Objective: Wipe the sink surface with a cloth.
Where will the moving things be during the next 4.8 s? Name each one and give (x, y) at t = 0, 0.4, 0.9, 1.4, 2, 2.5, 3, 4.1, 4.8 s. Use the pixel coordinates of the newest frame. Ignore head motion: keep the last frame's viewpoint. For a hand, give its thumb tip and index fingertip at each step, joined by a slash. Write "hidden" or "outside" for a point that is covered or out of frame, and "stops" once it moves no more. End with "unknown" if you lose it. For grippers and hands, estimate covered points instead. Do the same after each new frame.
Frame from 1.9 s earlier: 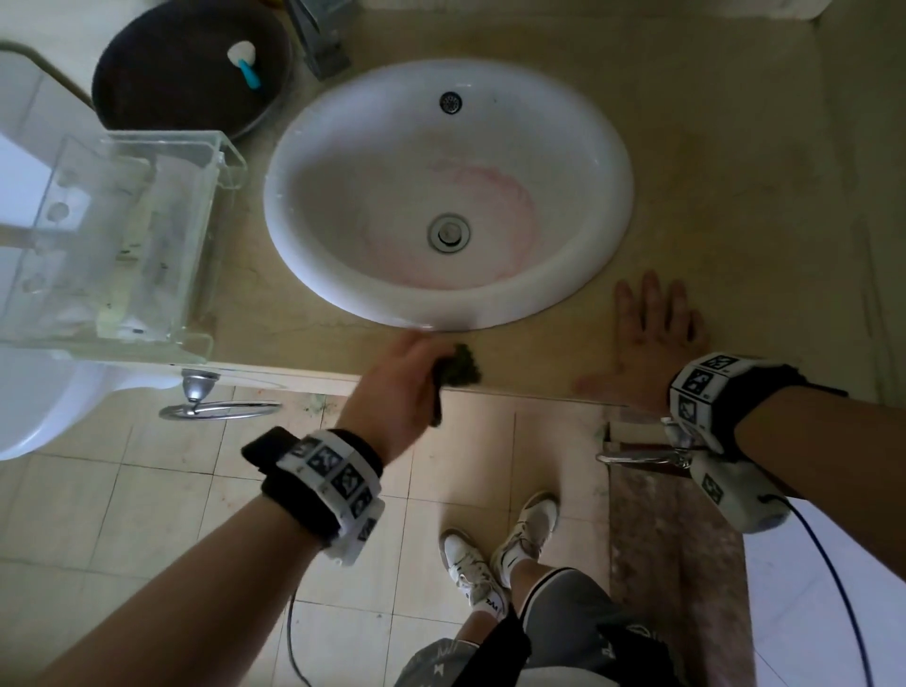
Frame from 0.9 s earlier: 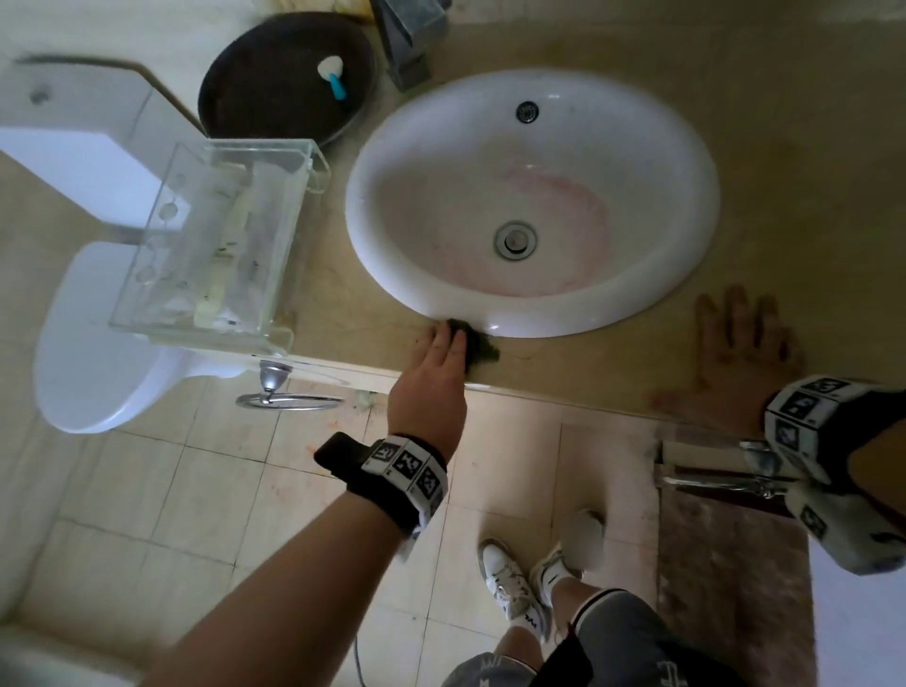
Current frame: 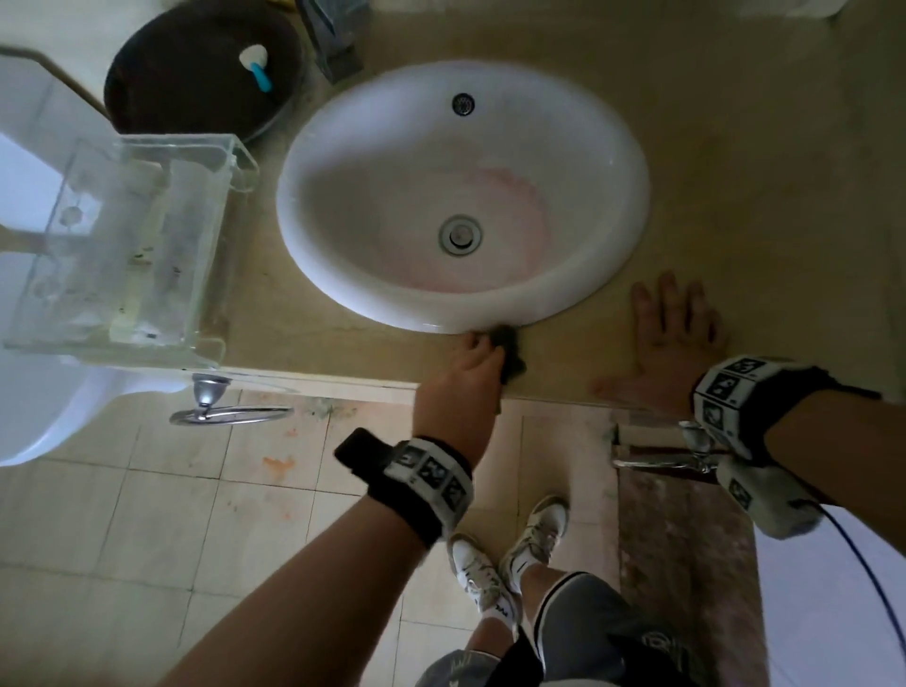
dark green cloth: (507, 353) (443, 351) (575, 363) (395, 342) (389, 332) (578, 337) (805, 379) (836, 419) (776, 353)
left hand: (487, 381)/(497, 360) (418, 360)/(420, 347) (548, 382)/(558, 359) (375, 352)/(373, 338) (380, 356)/(378, 329) (552, 363)/(559, 341) (767, 384)/(772, 364) (704, 375)/(694, 369) (692, 383)/(702, 356)
right hand: (584, 386)/(639, 285) (586, 386)/(638, 284) (585, 383)/(637, 282) (587, 386)/(637, 283) (586, 384)/(639, 282) (660, 392)/(689, 307) (790, 404)/(790, 353) (850, 436)/(836, 427) (764, 362)/(756, 341)

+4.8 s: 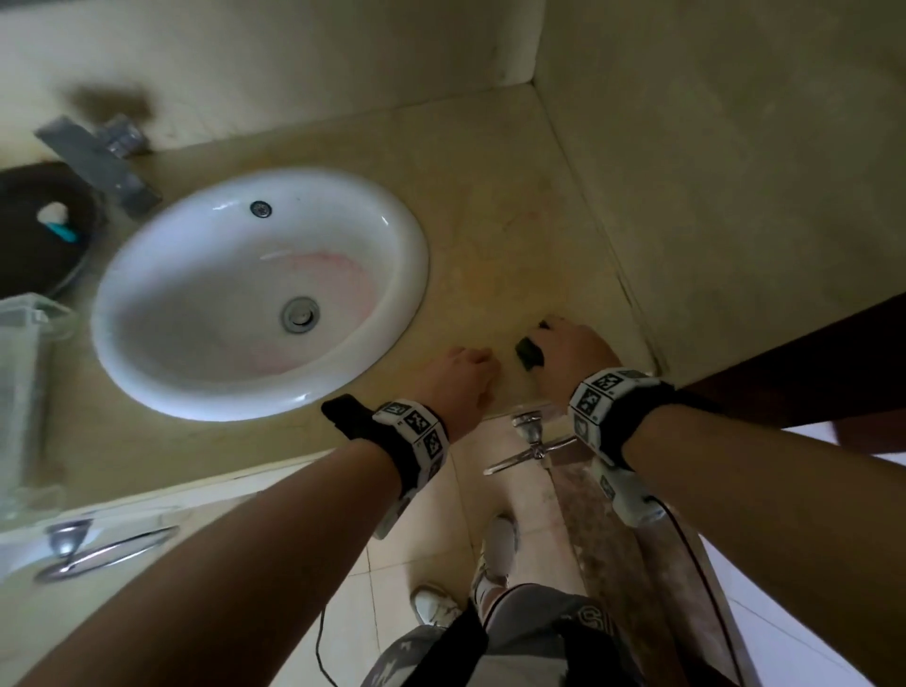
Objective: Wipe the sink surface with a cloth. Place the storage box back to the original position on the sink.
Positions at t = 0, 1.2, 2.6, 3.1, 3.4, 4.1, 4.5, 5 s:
dark green cloth: (531, 351) hidden hidden hidden (552, 358) stops
clear plastic storage box: (20, 411) (20, 411) (27, 390) (184, 309) (335, 253) (486, 182) (499, 171) (503, 160)
left hand: (487, 392)/(496, 366) outside outside (59, 312)/(63, 318) (240, 250)/(238, 258) (430, 157)/(423, 174) (447, 137)/(440, 157) (461, 124)/(451, 145)
right hand: (536, 358)/(534, 342) outside/(18, 348) (14, 373)/(78, 340) (181, 297)/(222, 271) (356, 224)/(391, 193) (527, 135)/(546, 117) (541, 125)/(558, 106) (522, 113)/(555, 88)

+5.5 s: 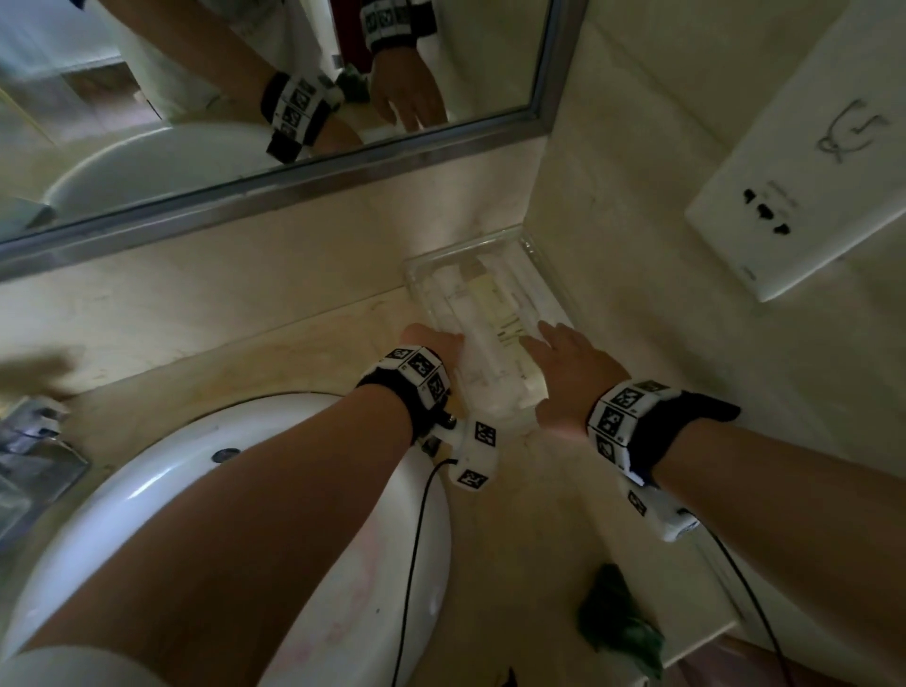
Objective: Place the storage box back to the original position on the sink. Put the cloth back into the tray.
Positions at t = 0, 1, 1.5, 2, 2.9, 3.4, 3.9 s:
dark green cloth: (619, 619) (599, 603) (437, 622) outside outside outside outside
clear plastic storage box: (491, 326) (500, 308) stops
left hand: (465, 331)/(457, 352) (575, 582)/(575, 533) outside/(438, 631) outside outside outside outside
right hand: (542, 404)/(525, 328) (606, 672)/(612, 588) (432, 679)/(441, 626) outside outside outside outside

